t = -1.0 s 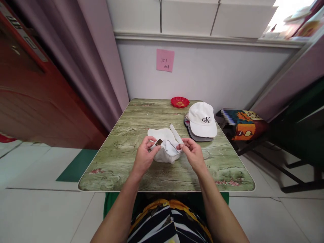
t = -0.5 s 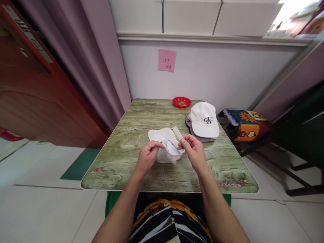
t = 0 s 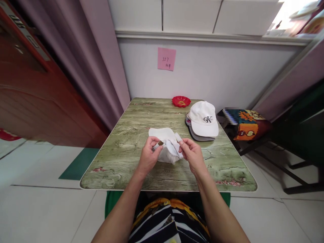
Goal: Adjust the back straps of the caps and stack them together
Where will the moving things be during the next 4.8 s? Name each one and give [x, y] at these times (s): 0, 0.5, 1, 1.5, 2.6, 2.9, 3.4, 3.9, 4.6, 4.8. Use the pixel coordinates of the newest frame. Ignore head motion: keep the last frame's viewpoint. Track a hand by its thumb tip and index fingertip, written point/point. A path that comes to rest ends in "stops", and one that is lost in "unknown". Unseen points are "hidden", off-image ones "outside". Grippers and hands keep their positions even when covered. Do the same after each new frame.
left hand: [163, 146]/[160, 141] [165, 149]/[164, 146] [166, 150]/[167, 146] [164, 149]/[167, 145] [165, 151]/[164, 145] [166, 152]/[165, 146] [167, 152]/[168, 145] stops
right hand: [180, 141]/[179, 144] [177, 142]/[176, 145] [175, 142]/[173, 147] [173, 143]/[170, 147] [171, 147]/[171, 152] stops

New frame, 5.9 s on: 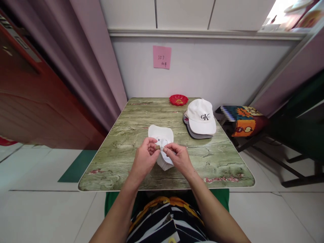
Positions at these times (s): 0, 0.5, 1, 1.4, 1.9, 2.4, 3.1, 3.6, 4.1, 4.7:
left hand: [161, 151]/[158, 144] [161, 149]/[155, 149] [160, 150]/[158, 148] [159, 148]/[155, 148] [163, 148]/[161, 148] [163, 148]/[161, 148] [166, 149]/[164, 148] [165, 149]/[163, 149] [166, 151]/[164, 151] [166, 150]/[166, 152]

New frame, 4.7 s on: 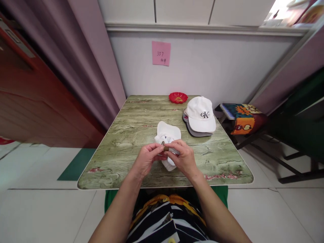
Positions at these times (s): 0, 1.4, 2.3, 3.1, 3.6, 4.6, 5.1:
white baseball cap with small blue logo: [168, 142] [168, 142] [168, 130] [168, 131] [167, 132] [168, 134] [170, 134]
left hand: [166, 148]/[166, 150] [166, 143]/[164, 145] [170, 132]/[167, 133] [166, 132]/[164, 134] [159, 129]/[157, 131] [157, 128]/[159, 123] [171, 141]/[170, 138]
right hand: [167, 152]/[164, 146] [168, 147]/[168, 142] [169, 136]/[168, 132] [170, 137]/[168, 133] [168, 140]/[171, 137] [181, 138]/[176, 138] [181, 139]/[176, 139]

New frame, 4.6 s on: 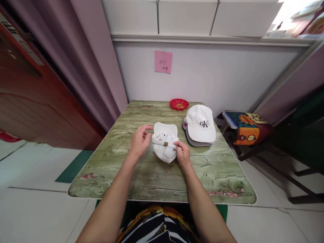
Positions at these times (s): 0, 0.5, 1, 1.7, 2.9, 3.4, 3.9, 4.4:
left hand: [153, 137]/[155, 131] [167, 151]/[167, 147] [165, 151]/[164, 148] [166, 153]/[165, 148] [166, 152]/[168, 148] [166, 153]/[168, 150] [166, 154]/[167, 150] [165, 155]/[164, 148]
right hand: [178, 148]/[173, 148] [178, 148]/[173, 148] [178, 149]/[173, 149] [172, 147]/[171, 150] [171, 148]/[171, 152] [169, 151]/[167, 153] [168, 152]/[166, 152] [166, 152]/[166, 152]

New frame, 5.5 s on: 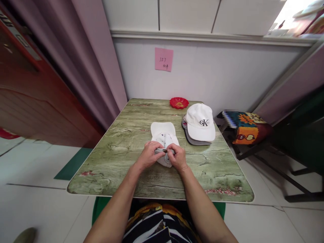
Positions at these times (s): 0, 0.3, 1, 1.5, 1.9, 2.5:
left hand: [165, 153]/[164, 150] [164, 153]/[164, 151] [164, 153]/[164, 151] [163, 152]/[163, 152] [163, 152]/[163, 152] [157, 149]/[157, 147]

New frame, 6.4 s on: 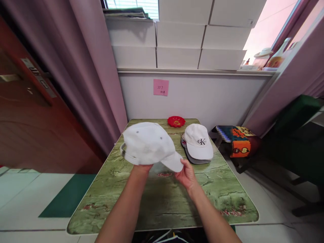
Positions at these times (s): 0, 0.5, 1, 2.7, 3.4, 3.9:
white baseball cap with small blue logo: [151, 145] [159, 154] [167, 164] [198, 138] [196, 143] [197, 145]
right hand: [178, 160]/[176, 153] [177, 165]/[165, 169] [183, 163]/[179, 157] [210, 145]/[211, 144] [191, 136]/[193, 134] [195, 135]/[197, 132]

